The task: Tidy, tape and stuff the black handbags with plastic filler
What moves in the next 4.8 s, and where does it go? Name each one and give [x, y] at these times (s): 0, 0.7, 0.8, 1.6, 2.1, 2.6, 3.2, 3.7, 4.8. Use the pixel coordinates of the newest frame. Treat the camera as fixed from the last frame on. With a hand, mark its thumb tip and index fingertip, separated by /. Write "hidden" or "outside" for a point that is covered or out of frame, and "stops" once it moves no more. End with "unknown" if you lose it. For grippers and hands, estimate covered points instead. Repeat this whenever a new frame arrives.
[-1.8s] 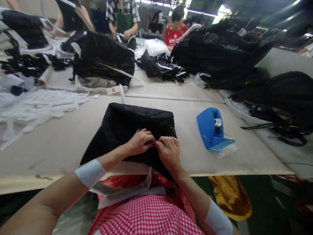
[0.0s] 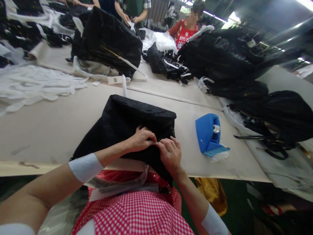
left hand: [154, 143]/[155, 145] [156, 141]/[155, 143] [155, 143]/[156, 144] [146, 144]/[153, 149] [150, 142]/[153, 145] [149, 142]/[154, 141] [142, 135]/[146, 136] [139, 138]/[140, 135] [138, 156]/[139, 155]
right hand: [159, 144]/[155, 145] [161, 142]/[157, 142] [161, 141]/[157, 142] [161, 146]/[158, 144] [158, 137]/[156, 139] [160, 135]/[157, 138] [162, 135]/[160, 138] [153, 144]/[154, 143] [155, 142]/[152, 141]

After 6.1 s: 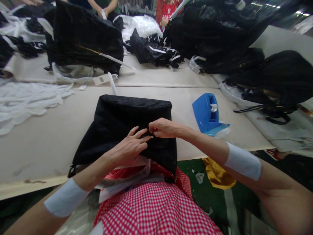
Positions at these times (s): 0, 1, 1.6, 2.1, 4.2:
black handbag with white-wrapped strap: [128, 131] [128, 131] [132, 130] [131, 110] [140, 125]
left hand: [145, 155]/[144, 153] [150, 162]/[144, 154] [93, 144]/[93, 134] [74, 105]/[77, 100] [123, 157]/[131, 154]
right hand: [156, 133]/[151, 134] [155, 137]/[155, 138] [182, 123]/[179, 123] [181, 108]/[179, 98] [140, 94]/[140, 95]

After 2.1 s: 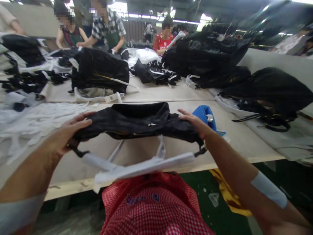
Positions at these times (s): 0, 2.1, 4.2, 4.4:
black handbag with white-wrapped strap: [137, 122] [144, 134] [84, 206] [84, 206]
left hand: [96, 118]/[96, 115] [130, 162]/[137, 159] unknown
right hand: [179, 119]/[177, 111] [144, 109]/[144, 110] outside/[18, 169] [43, 196]/[53, 165]

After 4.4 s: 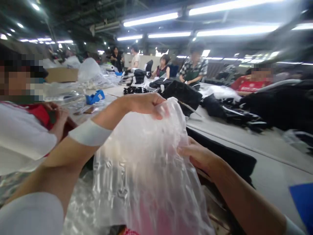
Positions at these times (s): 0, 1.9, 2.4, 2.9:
black handbag with white-wrapped strap: [223, 166] [247, 172] [258, 174] [244, 165]
clear plastic air-cushion filler: [149, 173] hidden [165, 182] [175, 178]
left hand: [159, 120]/[164, 117] [217, 143]/[230, 151] [208, 143]/[227, 157] [200, 151]/[215, 160]

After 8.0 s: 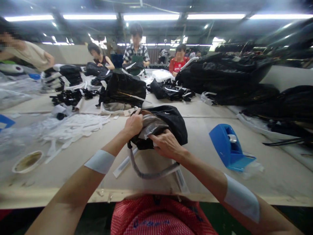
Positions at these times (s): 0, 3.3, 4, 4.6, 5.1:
clear plastic air-cushion filler: [151, 127] [147, 134] [153, 135] [159, 138] hidden
left hand: [143, 118]/[143, 118] [141, 139]/[140, 127] [142, 130]/[144, 126] [153, 141]/[154, 135] [143, 141]/[149, 139]

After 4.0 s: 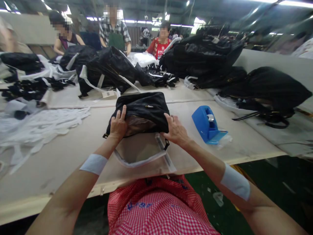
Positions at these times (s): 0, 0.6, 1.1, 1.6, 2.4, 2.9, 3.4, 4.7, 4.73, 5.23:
black handbag with white-wrapped strap: [140, 114] [143, 118] [141, 120] [140, 120] [140, 123] [140, 128] [140, 122] [135, 127] [137, 127] [141, 117]
clear plastic air-cushion filler: [139, 124] [145, 127] hidden hidden [123, 134] hidden hidden hidden hidden hidden
left hand: [127, 120]/[129, 117] [139, 130]/[139, 123] [129, 132]/[135, 129] unknown
right hand: [163, 131]/[165, 115] [170, 136]/[162, 124] [167, 143]/[160, 128] [159, 141]/[154, 127] [153, 145]/[153, 132] [165, 154]/[161, 151] [160, 151]/[159, 149] [159, 118]/[163, 115] [156, 117]/[161, 114] unknown

